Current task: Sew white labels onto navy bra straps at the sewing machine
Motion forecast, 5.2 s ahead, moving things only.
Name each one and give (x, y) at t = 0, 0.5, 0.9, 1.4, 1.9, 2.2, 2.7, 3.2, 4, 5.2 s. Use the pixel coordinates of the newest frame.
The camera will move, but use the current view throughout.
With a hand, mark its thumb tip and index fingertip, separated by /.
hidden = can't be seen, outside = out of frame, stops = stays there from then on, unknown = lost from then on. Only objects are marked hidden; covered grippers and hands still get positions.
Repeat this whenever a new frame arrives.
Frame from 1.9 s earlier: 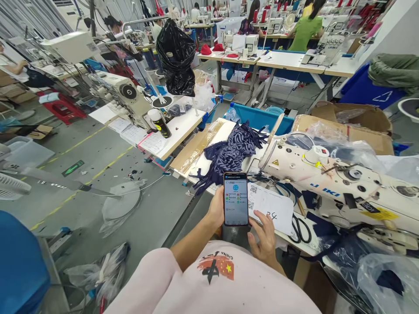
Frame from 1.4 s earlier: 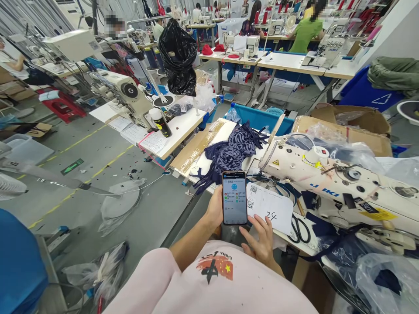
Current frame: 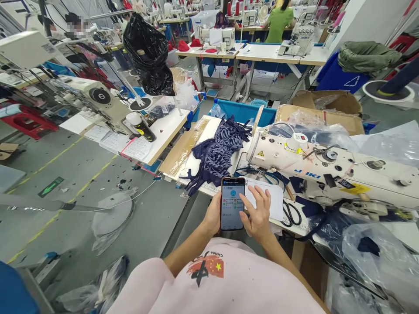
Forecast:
black smartphone: (232, 204) (234, 204) (236, 205) (233, 199) (234, 198) (234, 200) (235, 201) (236, 201) (249, 210) (283, 229)
left hand: (224, 191)/(236, 191) (226, 192)/(237, 191) (227, 192)/(240, 193) (224, 186)/(234, 187) (224, 185)/(235, 186) (225, 186)/(236, 186) (225, 188)/(237, 188) (228, 188)/(239, 190) (240, 195)/(253, 196) (272, 216)/(280, 219)
right hand: (242, 211)/(239, 196) (244, 206)/(242, 191) (244, 205)/(241, 190) (249, 211)/(244, 198) (249, 211)/(245, 198) (249, 212)/(246, 198) (251, 214)/(248, 200) (252, 214)/(248, 201) (266, 222)/(262, 210) (305, 247)/(300, 234)

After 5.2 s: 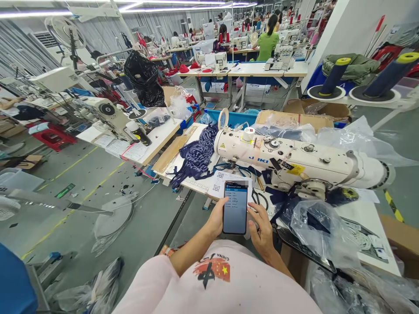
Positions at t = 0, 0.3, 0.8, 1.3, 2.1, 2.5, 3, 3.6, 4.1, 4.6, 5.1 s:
black smartphone: (235, 208) (234, 209) (223, 200) (203, 187) (197, 184) (200, 184) (203, 183) (202, 183) (200, 182) stops
left hand: (228, 198)/(237, 201) (227, 199)/(235, 201) (216, 191)/(224, 193) (198, 180)/(206, 180) (191, 177)/(201, 176) (197, 179)/(205, 178) (202, 178)/(207, 178) (202, 178)/(205, 178) (198, 176)/(203, 176) (193, 170)/(202, 170) (196, 173)/(204, 173)
right hand: (251, 221)/(246, 209) (250, 222)/(245, 210) (236, 213)/(233, 201) (213, 198)/(212, 186) (206, 195)/(205, 183) (208, 194)/(209, 182) (212, 194)/(212, 182) (211, 194)/(211, 181) (212, 198)/(209, 186) (203, 210)/(201, 199) (207, 196)/(205, 184)

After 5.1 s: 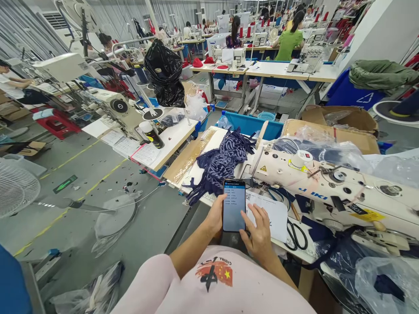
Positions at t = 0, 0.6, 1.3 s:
black smartphone: (234, 205) (238, 207) (359, 271)
right hand: (242, 228)/(241, 214) (248, 219)/(248, 205) outside/(363, 292)

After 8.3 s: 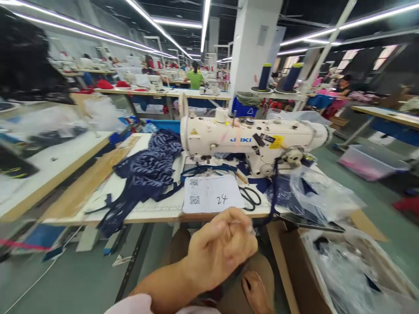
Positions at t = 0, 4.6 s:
left hand: (225, 219)/(244, 228) (186, 166)/(189, 164)
right hand: (244, 277)/(241, 283) (215, 272)/(206, 263)

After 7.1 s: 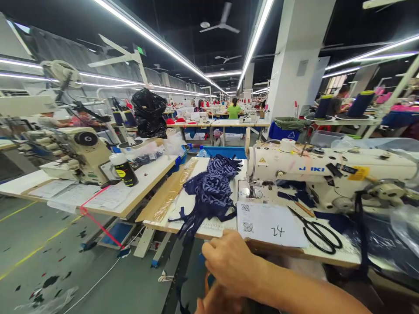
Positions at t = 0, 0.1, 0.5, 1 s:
teal blue fabric strap: (210, 279) (199, 283) (235, 297) (269, 299)
right hand: (212, 260)/(215, 269) (215, 284)/(218, 288) (284, 292)/outside (271, 304)/(255, 305)

